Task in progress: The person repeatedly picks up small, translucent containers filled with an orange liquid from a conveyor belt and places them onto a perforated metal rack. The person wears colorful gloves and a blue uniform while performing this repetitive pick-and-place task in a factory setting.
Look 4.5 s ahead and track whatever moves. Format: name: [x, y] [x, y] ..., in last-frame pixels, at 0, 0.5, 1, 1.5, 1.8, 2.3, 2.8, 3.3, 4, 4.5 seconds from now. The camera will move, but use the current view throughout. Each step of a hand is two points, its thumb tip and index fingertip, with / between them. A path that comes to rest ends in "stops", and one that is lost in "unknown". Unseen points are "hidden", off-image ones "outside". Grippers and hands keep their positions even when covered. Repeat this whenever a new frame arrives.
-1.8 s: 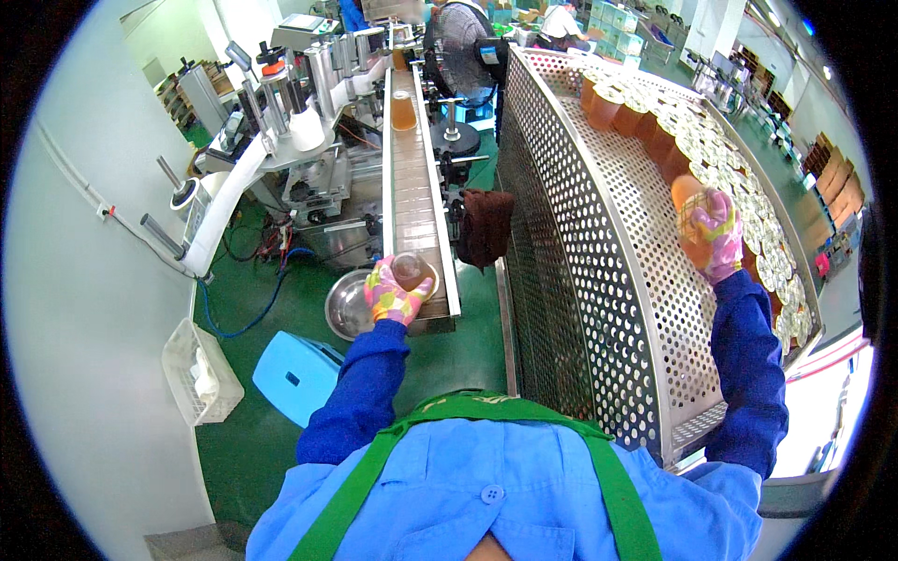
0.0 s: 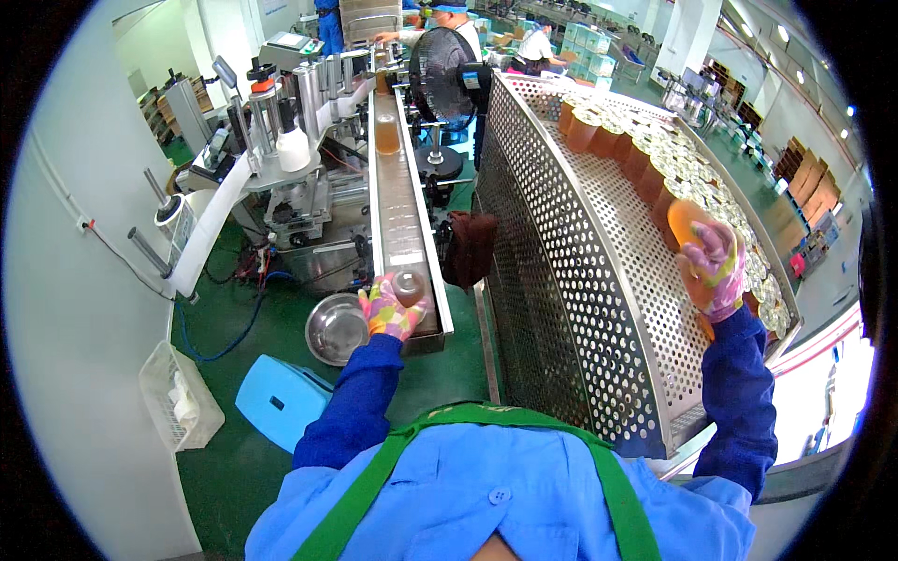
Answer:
sealed cup of orange liquid: [408, 289] [385, 83] [385, 83] [385, 83] [385, 83] [385, 83] [385, 83] [385, 83] [385, 83] hidden
sealed cup of orange liquid: [693, 231] [498, 272] [405, 290] [415, 298] [411, 283] [414, 56] stops
sealed cup of orange liquid: hidden [734, 313] [716, 325] [704, 311] [702, 321] [672, 285] [540, 245] [422, 275] [400, 282] [404, 232]
sealed cup of orange liquid: hidden hidden hidden hidden hidden hidden hidden hidden [589, 143] [581, 159]
left hand: [427, 301]/[394, 274] [468, 258]/[509, 248] [403, 293]/[377, 270] [427, 305]/[394, 281] [419, 296]/[383, 268] [417, 296]/[388, 272] [441, 272]/[482, 270] [396, 264]/[423, 260] [421, 298]/[390, 273] [403, 271]/[366, 242]
right hand: [690, 261]/[689, 247] [554, 340]/[529, 336] [714, 289]/[729, 300] [694, 322]/[700, 295] [687, 314]/[708, 290] [666, 291]/[679, 268] [555, 233]/[529, 216] [506, 213]/[483, 171] [570, 139]/[582, 118] [570, 147]/[573, 135]

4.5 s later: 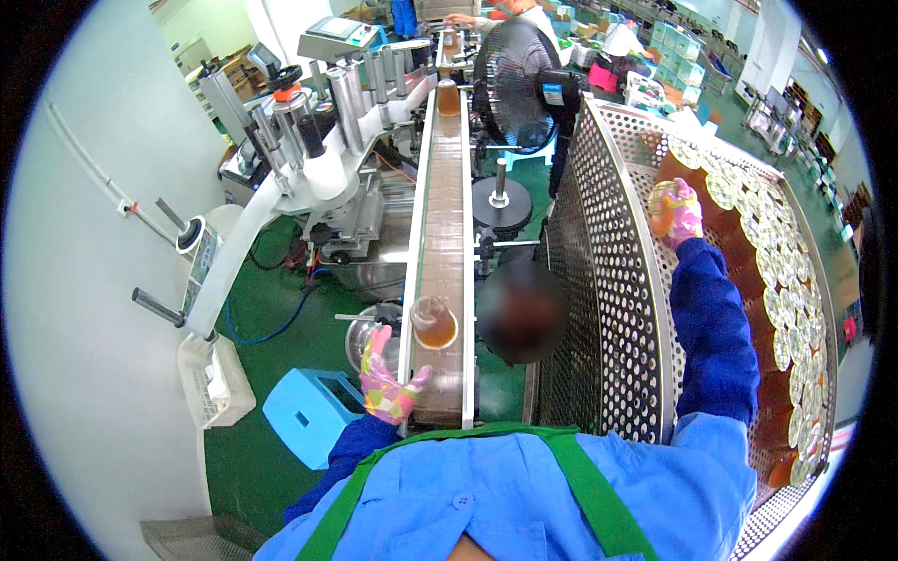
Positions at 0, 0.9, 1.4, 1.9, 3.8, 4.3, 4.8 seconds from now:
sealed cup of orange liquid: [665, 208] [453, 313] [425, 373] [438, 344] [409, 117] stops
sealed cup of orange liquid: hidden hidden [703, 213] [678, 185] [423, 359] [440, 151] [440, 151]
sealed cup of orange liquid: hidden hidden hidden hidden [686, 298] [700, 342] outside
left hand: [427, 372]/[386, 333] [446, 313]/[458, 284] [445, 395]/[415, 354] [458, 367]/[427, 315] [458, 399]/[438, 358] [439, 378]/[414, 339] [555, 442]/[579, 340]
right hand: [659, 207]/[665, 191] [628, 204]/[634, 173] [694, 216]/[710, 195] [669, 206]/[687, 193] [669, 284]/[694, 268] [682, 333]/[677, 336] [599, 408]/[632, 404]

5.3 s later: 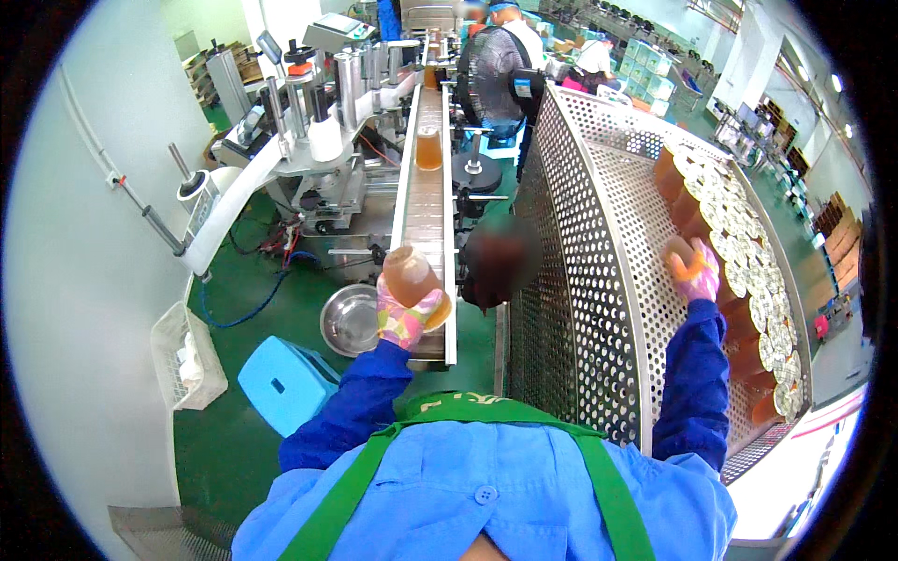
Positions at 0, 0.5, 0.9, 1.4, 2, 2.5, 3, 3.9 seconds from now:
sealed cup of orange liquid: [417, 285] [419, 314] [414, 285] [445, 120] stops
sealed cup of orange liquid: [681, 259] [674, 266] [682, 225] [453, 255] [408, 318] [411, 305] [432, 79] [432, 79]
sealed cup of orange liquid: hidden hidden hidden hidden [722, 285] [698, 230] [488, 278] [413, 309]
left hand: [440, 295]/[406, 263] [436, 324]/[410, 295] [432, 298]/[395, 266] [441, 241]/[479, 227] [429, 325]/[398, 299] [427, 320]/[392, 288] [454, 260]/[496, 249] [433, 322]/[404, 293]
right hand: [674, 259]/[689, 238] [671, 269]/[693, 265] [685, 238]/[706, 238] [578, 296]/[592, 213] [706, 288]/[730, 289] [686, 232]/[706, 232] [557, 337]/[564, 312] [695, 282]/[714, 263]

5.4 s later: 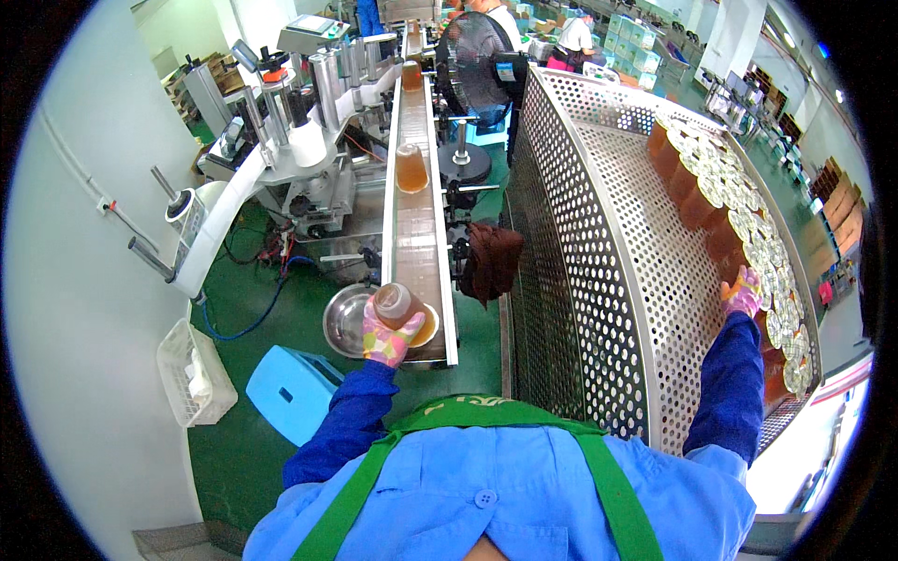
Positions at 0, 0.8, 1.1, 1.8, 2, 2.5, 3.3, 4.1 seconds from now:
sealed cup of orange liquid: [404, 313] [409, 292] [430, 159] stops
sealed cup of orange liquid: [739, 285] [684, 195] [486, 237] [384, 312] [404, 318] [414, 294] [404, 63] [404, 63]
sealed cup of orange liquid: hidden hidden hidden [748, 277] [733, 283] [664, 186] [406, 301] [419, 305]
sealed cup of orange liquid: hidden hidden hidden hidden hidden hidden [762, 329] [740, 304]
left hand: [423, 317]/[391, 290] [432, 314]/[396, 280] [446, 273]/[492, 246] [405, 313]/[378, 285] [422, 321]/[400, 294] [445, 309]/[406, 266] [421, 313]/[392, 285] [427, 321]/[399, 288]
right hand: [727, 286]/[744, 267] [683, 215]/[697, 183] [559, 307]/[541, 325] [726, 278]/[748, 269] [728, 274]/[737, 265] [663, 221]/[671, 191] [750, 321]/[773, 305] [729, 291]/[731, 288]

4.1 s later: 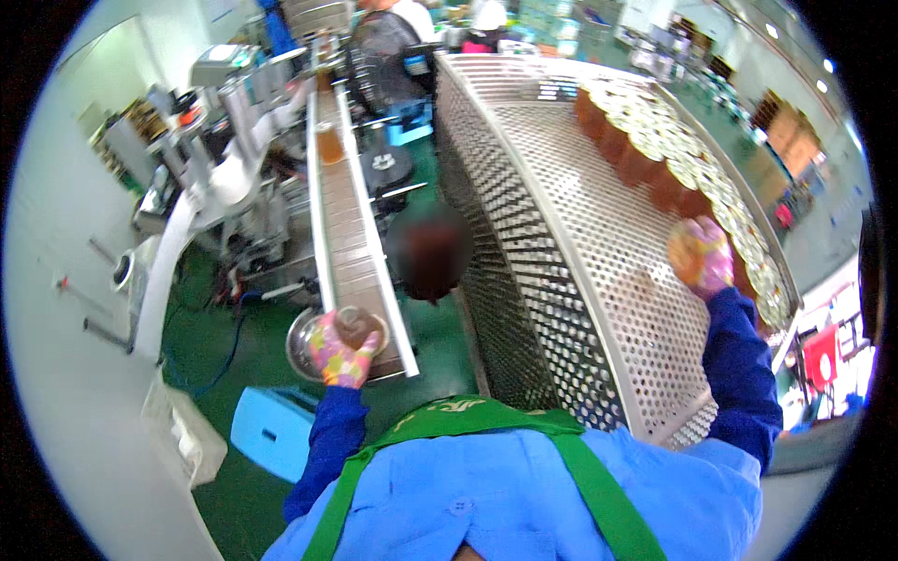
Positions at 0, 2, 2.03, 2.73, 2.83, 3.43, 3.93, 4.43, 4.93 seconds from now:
sealed cup of orange liquid: [358, 330] [255, 118] [255, 118] [255, 118] [255, 118] [255, 118] [255, 118] hidden hidden
sealed cup of orange liquid: [693, 250] [360, 337] [361, 337] [285, 270] stops
sealed cup of orange liquid: hidden [662, 211] [663, 208] [339, 270] [314, 286] [346, 344] [350, 342] [323, 160] [323, 160]
sealed cup of orange liquid: hidden hidden hidden hidden hidden [634, 166] [611, 159] [413, 253] [356, 336]
left hand: [376, 338]/[340, 313] [390, 348]/[352, 328] [390, 349]/[352, 328] [357, 276]/[402, 238] [344, 280]/[383, 244] [390, 353]/[354, 332] [394, 347]/[358, 329] [365, 306]/[394, 267] [364, 336]/[327, 310]
right hand: [679, 237]/[680, 234] [655, 208]/[665, 183] [655, 207]/[663, 183] [466, 311]/[443, 324] [456, 324]/[429, 335] [623, 166]/[640, 149] [598, 162]/[602, 146] [469, 311]/[447, 273] [701, 229]/[714, 227]

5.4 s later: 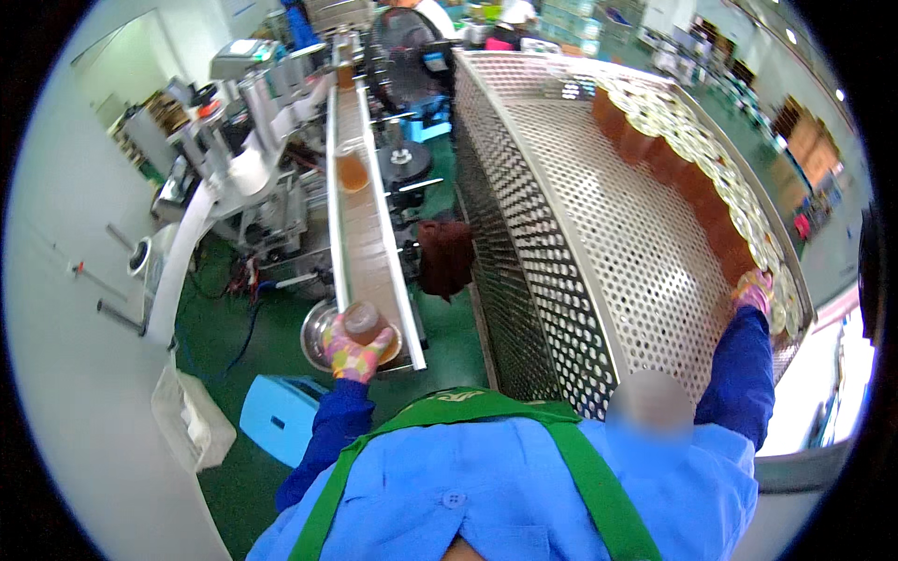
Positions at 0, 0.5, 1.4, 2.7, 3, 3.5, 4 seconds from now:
sealed cup of orange liquid: [372, 331] [365, 325] [308, 115] [308, 115] [308, 115] [308, 115] hidden
sealed cup of orange liquid: [751, 288] [636, 156] [360, 334] [316, 241] stops
sealed cup of orange liquid: hidden hidden hidden [366, 302] [364, 328] [376, 330] [370, 319]
left hand: [386, 334]/[354, 313] [379, 326]/[346, 306] [354, 334]/[331, 314] [348, 300]/[390, 270] [380, 327]/[346, 303] [400, 343]/[360, 316] [389, 333]/[344, 305]
right hand: [740, 287]/[748, 273] [642, 187]/[651, 138] [732, 282]/[741, 282] [429, 340]/[377, 320] [473, 315]/[449, 284] [476, 318]/[454, 288] [497, 247]/[481, 209]

